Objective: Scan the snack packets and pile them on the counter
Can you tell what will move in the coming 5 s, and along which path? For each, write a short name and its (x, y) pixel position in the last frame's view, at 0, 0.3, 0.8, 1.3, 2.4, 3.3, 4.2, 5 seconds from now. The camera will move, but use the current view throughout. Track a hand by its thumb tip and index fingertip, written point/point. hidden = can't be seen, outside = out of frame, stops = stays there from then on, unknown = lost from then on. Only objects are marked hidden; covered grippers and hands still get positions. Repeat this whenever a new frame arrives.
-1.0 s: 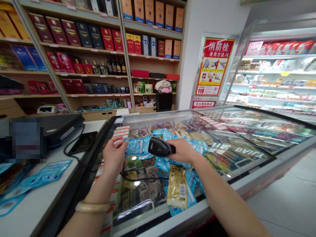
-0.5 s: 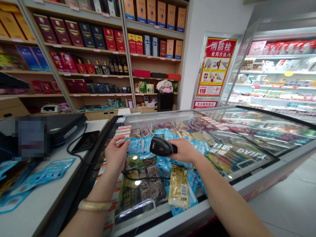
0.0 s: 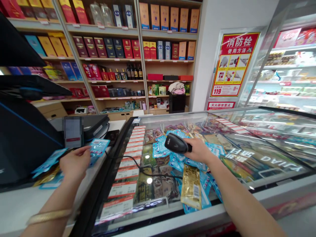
black barcode scanner: (177, 144) (177, 143) (178, 140) (178, 140) (173, 149) (173, 149) (179, 143) (179, 140)
blue snack packet: (109, 151) (82, 156) (85, 155) (85, 155) (85, 155) (85, 155) hidden hidden
blue snack packet: (161, 149) (161, 149) (161, 149) (161, 147) (149, 146) (148, 146) (79, 157) (84, 152)

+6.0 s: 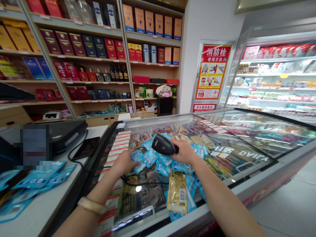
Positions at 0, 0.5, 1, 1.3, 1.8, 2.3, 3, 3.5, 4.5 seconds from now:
black barcode scanner: (164, 145) (161, 150) (158, 155) (158, 155) (159, 155) (162, 151) (165, 149) stops
blue snack packet: (139, 159) (127, 153) (131, 153) (131, 153) (130, 152) (114, 149) (46, 175) (47, 176) (54, 171)
left hand: (138, 162)/(138, 153) (126, 154)/(122, 152) (130, 154)/(128, 150) (130, 155)/(128, 151) (130, 155)/(127, 151) (113, 150)/(104, 147) (55, 182)/(46, 175) (61, 182)/(45, 176) (150, 166)/(143, 158)
right hand: (169, 154)/(168, 150) (168, 158)/(165, 154) (166, 162)/(163, 158) (166, 162)/(162, 157) (166, 162)/(162, 157) (168, 158)/(165, 155) (170, 157)/(167, 154) (169, 156)/(165, 152) (171, 156)/(170, 153)

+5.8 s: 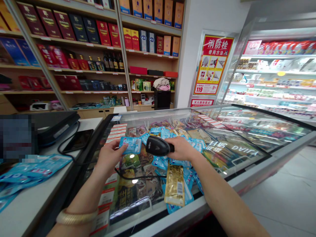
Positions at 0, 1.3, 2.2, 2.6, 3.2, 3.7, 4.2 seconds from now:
black barcode scanner: (159, 146) (165, 141) (166, 134) (168, 131) (167, 133) (166, 136) (162, 141)
blue snack packet: (130, 145) outside (12, 199) stops
blue snack packet: hidden (146, 140) (146, 140) (146, 139) (139, 142) (131, 143) (132, 143)
left hand: (130, 145)/(127, 141) outside (79, 149)/(73, 141) (143, 138)/(140, 133) (138, 143)/(135, 137) (130, 144)/(130, 141) (130, 144)/(130, 140)
right hand: (166, 154)/(164, 151) (170, 149)/(166, 144) (171, 143)/(168, 137) (173, 141)/(171, 136) (172, 143)/(169, 138) (173, 146)/(169, 142) (171, 150)/(167, 146)

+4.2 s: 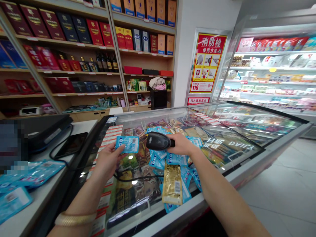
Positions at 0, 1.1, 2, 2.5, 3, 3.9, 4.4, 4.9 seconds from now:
black barcode scanner: (159, 141) (159, 142) (167, 136) (166, 133) (166, 130) (163, 134) (162, 136) (153, 148)
blue snack packet: (127, 145) (127, 144) outside hidden hidden hidden hidden hidden
gold snack packet: (172, 184) (172, 184) (172, 184) (172, 184) (172, 184) (172, 184) (131, 158) (125, 146)
left hand: (126, 146)/(125, 142) (127, 146)/(125, 143) outside unknown
right hand: (168, 150)/(164, 146) (167, 150)/(164, 147) (171, 144)/(168, 139) (171, 142)/(168, 138) (171, 140)/(169, 136) (170, 143)/(167, 140) (170, 145)/(166, 142) (162, 156)/(156, 153)

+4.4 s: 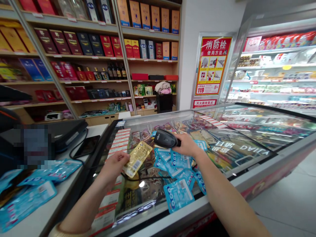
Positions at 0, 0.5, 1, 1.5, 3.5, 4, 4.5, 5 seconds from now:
black barcode scanner: (166, 139) (157, 151) (156, 153) (157, 153) (183, 135) (179, 141) (174, 140) (150, 148)
gold snack packet: (137, 159) (132, 148) (129, 147) (130, 147) hidden hidden hidden hidden
gold snack packet: hidden hidden hidden hidden (159, 144) (156, 147) (129, 148) (116, 144)
left hand: (133, 156)/(129, 159) (127, 153)/(122, 153) (125, 152)/(120, 154) (126, 152)/(120, 154) (156, 148)/(154, 143) (154, 146)/(150, 148) (123, 155)/(118, 154) (116, 155)/(108, 156)
right hand: (173, 148)/(170, 145) (166, 158)/(161, 155) (165, 160)/(160, 157) (165, 160)/(160, 156) (188, 143)/(185, 141) (185, 150)/(182, 146) (178, 148)/(176, 146) (155, 157)/(154, 154)

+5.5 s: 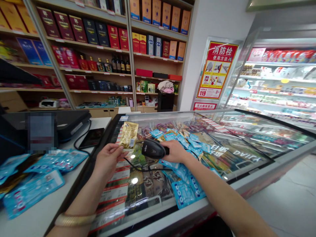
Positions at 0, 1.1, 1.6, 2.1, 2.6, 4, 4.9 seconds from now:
black barcode scanner: (154, 149) (177, 137) (186, 131) (192, 128) (188, 131) (164, 153) (173, 144)
gold snack packet: (129, 135) (50, 169) outside (31, 209) stops
blue snack packet: hidden (169, 156) (169, 156) (169, 156) (168, 154) (137, 148) (116, 149)
left hand: (126, 147)/(118, 147) (48, 168)/(35, 171) outside unknown
right hand: (159, 158)/(159, 153) (179, 146)/(177, 142) (186, 139)/(186, 135) (194, 138)/(193, 135) (191, 141)/(189, 138) (171, 161)/(169, 157) (177, 152)/(173, 146)

